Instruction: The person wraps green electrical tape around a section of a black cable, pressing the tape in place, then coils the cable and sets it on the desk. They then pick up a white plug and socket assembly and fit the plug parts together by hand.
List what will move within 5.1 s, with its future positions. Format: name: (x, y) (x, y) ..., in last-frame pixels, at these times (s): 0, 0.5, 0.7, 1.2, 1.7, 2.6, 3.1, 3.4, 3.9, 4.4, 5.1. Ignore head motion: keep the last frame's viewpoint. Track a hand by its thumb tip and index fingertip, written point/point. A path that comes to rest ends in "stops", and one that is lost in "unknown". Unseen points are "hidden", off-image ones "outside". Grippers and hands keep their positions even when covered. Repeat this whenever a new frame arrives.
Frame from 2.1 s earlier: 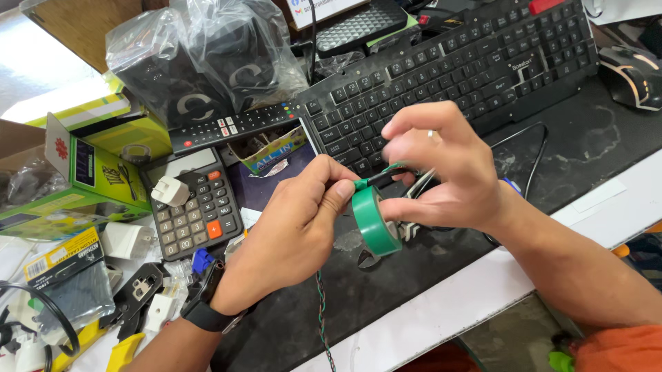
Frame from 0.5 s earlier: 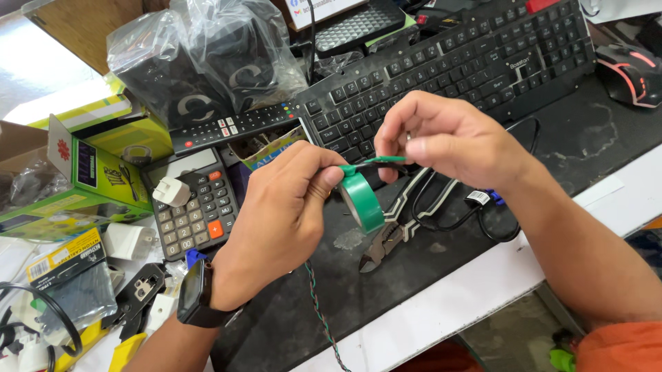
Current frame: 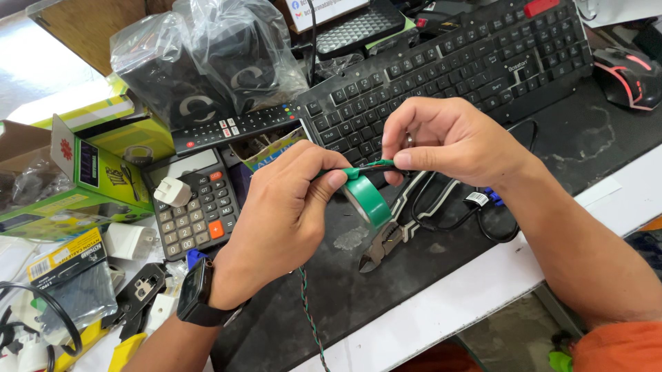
green electrical tape roll: (365, 200) (360, 201) (360, 198) (386, 224) (395, 151) (362, 199) (376, 217) (409, 198) (357, 155) (374, 203) (400, 162)
black cable with green-taped section: (356, 170) (351, 167) (350, 165) (357, 180) (384, 194) (362, 170) (356, 173) (361, 185) (387, 175) (359, 178) (380, 202)
left hand: (340, 175)/(342, 169) (333, 167)/(334, 163) (333, 165)/(333, 165) (355, 185)/(355, 185) (360, 217)/(375, 197) (348, 184)/(354, 169) (344, 181)/(352, 176) (355, 194)/(350, 178) (348, 206)/(374, 175) (345, 182)/(346, 179) (353, 223)/(369, 202)
right hand: (399, 161)/(392, 146) (391, 160)/(396, 156) (386, 169)/(376, 146) (368, 218)/(358, 188) (391, 141)/(389, 120) (383, 165)/(378, 149) (372, 190)/(354, 185) (393, 196)/(395, 149) (395, 144)/(397, 122) (374, 176)/(360, 159) (391, 147)/(405, 134)

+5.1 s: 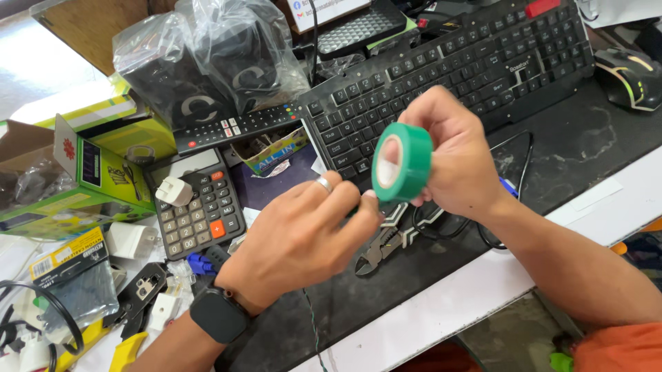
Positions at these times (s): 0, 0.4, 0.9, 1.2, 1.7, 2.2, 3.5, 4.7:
green electrical tape roll: (401, 162) (351, 156) (371, 209) (369, 217) (403, 224) (400, 160) (400, 159) (380, 224)
black cable with green-taped section: (381, 203) (379, 175) (364, 178) (361, 177) (368, 187) (392, 214) (379, 201) (362, 182)
left hand: (354, 223)/(370, 202) (360, 193)/(356, 179) (350, 187)/(349, 179) (348, 184)/(348, 183) (354, 192)/(350, 188) (373, 238)/(381, 221) (357, 222)/(366, 200) (353, 186)/(355, 182)
right hand: (392, 147)/(406, 134) (394, 149)/(388, 145) (375, 179)/(361, 157) (369, 198)/(348, 190) (388, 217)/(390, 185) (387, 146)/(373, 137) (391, 148)/(380, 159) (355, 217)/(348, 196)

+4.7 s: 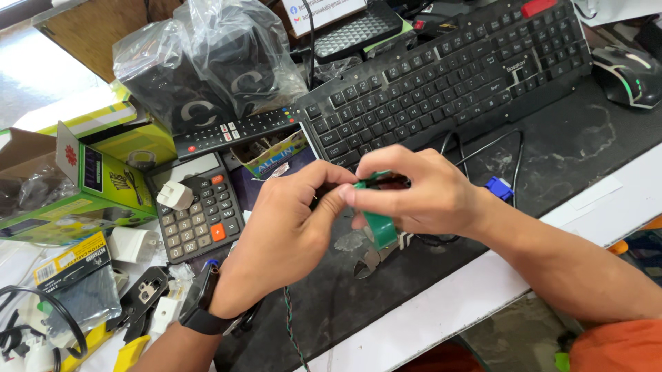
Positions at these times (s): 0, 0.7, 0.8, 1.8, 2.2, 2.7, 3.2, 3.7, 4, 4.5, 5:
green electrical tape roll: (379, 225) (388, 158) (374, 166) (409, 165) (356, 171) (369, 207) (358, 217) (400, 160) (371, 174) (360, 203) (401, 190)
black cable with green-taped section: (360, 184) (363, 212) (395, 189) (365, 203) (391, 189) (360, 183) (351, 182) (371, 196) (359, 211) (356, 177) (363, 187)
left hand: (351, 188)/(353, 183) (357, 231)/(386, 201) (357, 223)/(381, 191) (363, 221)/(375, 207) (360, 219)/(379, 193) (354, 197)/(352, 180) (338, 192)/(339, 181) (361, 214)/(365, 190) (364, 221)/(388, 200) (346, 189)/(342, 177) (358, 199)/(353, 185)
right hand: (355, 219)/(346, 198) (376, 146)/(367, 139) (376, 153)/(366, 124) (388, 151)/(374, 147) (371, 150)/(366, 143) (383, 184)/(380, 176) (364, 198)/(352, 193) (388, 145)/(376, 138) (365, 161)/(361, 137) (376, 181)/(362, 159) (386, 181)/(383, 144)

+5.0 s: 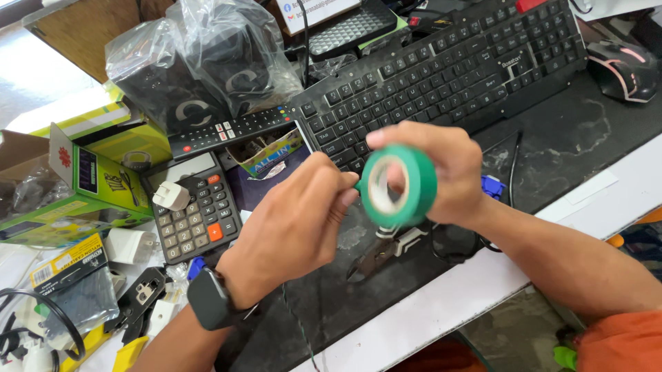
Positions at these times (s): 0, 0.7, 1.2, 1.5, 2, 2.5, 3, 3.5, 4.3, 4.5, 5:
green electrical tape roll: (397, 187) (344, 165) (376, 228) (410, 163) (344, 163) (359, 216) (386, 198) (348, 140) (366, 217) (368, 216) (396, 160)
black cable with green-taped section: (359, 185) (362, 172) (357, 184) (371, 189) (357, 170) (347, 176) (346, 180) (365, 182) (345, 178) (348, 177) (371, 195)
left hand: (355, 197)/(349, 183) (346, 184)/(343, 167) (347, 190)/(343, 186) (356, 216)/(366, 195) (345, 182)/(344, 163) (335, 182)/(341, 169) (341, 188)/(345, 174) (332, 196)/(351, 172) (328, 183)/(333, 175) (335, 184)/(339, 177) (349, 221)/(358, 204)
right hand: (382, 179)/(378, 141) (387, 172)/(385, 146) (372, 198)/(359, 194) (393, 147)/(382, 130) (391, 168)/(385, 144) (355, 195)/(344, 186) (375, 188)/(371, 153) (377, 157)/(370, 102) (361, 210)/(344, 196) (357, 199)/(342, 191) (381, 146)/(368, 132)

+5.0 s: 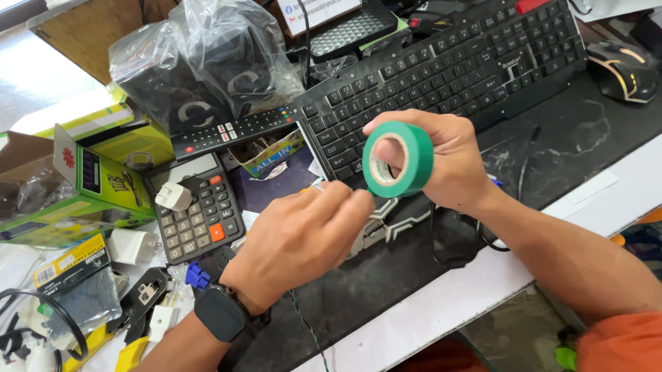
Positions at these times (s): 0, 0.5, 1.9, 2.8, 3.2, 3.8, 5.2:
green electrical tape roll: (397, 160) (355, 157) (341, 149) (402, 189) (363, 141) (370, 215) (363, 204)
black cable with green-taped section: (372, 195) (370, 177) (357, 169) (359, 187) (349, 183) (357, 177) (351, 176)
left hand: (350, 221)/(359, 204) (356, 193)/(358, 164) (350, 183)/(344, 167) (331, 205)/(348, 185) (338, 206)/(371, 163) (341, 187)/(351, 175) (341, 186)/(341, 171)
right hand: (382, 146)/(369, 132) (393, 162)/(392, 143) (389, 163)/(380, 128) (386, 181)/(378, 147) (377, 150)/(390, 126) (374, 191)/(361, 196) (380, 179)/(360, 170)

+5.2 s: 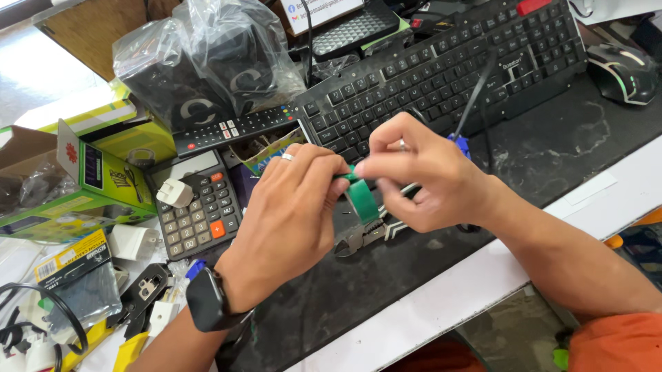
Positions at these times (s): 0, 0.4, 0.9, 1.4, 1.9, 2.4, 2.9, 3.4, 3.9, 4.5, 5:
green electrical tape roll: (363, 202) (393, 219) (377, 151) (365, 210) (383, 215) (379, 162) (341, 149) (356, 208) (350, 220) (340, 222) (349, 223)
black cable with green-taped section: (352, 174) (356, 190) (362, 192) (358, 178) (353, 182) (366, 201) (369, 165) (359, 184) (343, 181) (317, 208) (330, 219)
orange and black utility knife: hidden hidden (256, 228) (256, 228) (256, 228) (256, 228) hidden hidden hidden (294, 202) (282, 177)
left hand: (341, 184)/(341, 169) (346, 200)/(350, 187) (352, 203)/(392, 180) (340, 190)/(353, 174) (342, 195)/(348, 164) (364, 223)/(378, 209) (343, 186)/(355, 160) (339, 192)/(347, 178) (334, 182)/(327, 173) (285, 221)/(274, 197) (276, 206)/(260, 183)
right hand: (381, 178)/(360, 168) (377, 206)/(375, 177) (370, 153)/(374, 140) (390, 169)/(374, 168) (376, 184)/(369, 167) (371, 167)/(373, 179) (373, 157)/(359, 123) (358, 238)/(344, 178) (360, 261)/(337, 175) (344, 255)/(317, 191) (351, 226)/(335, 161)

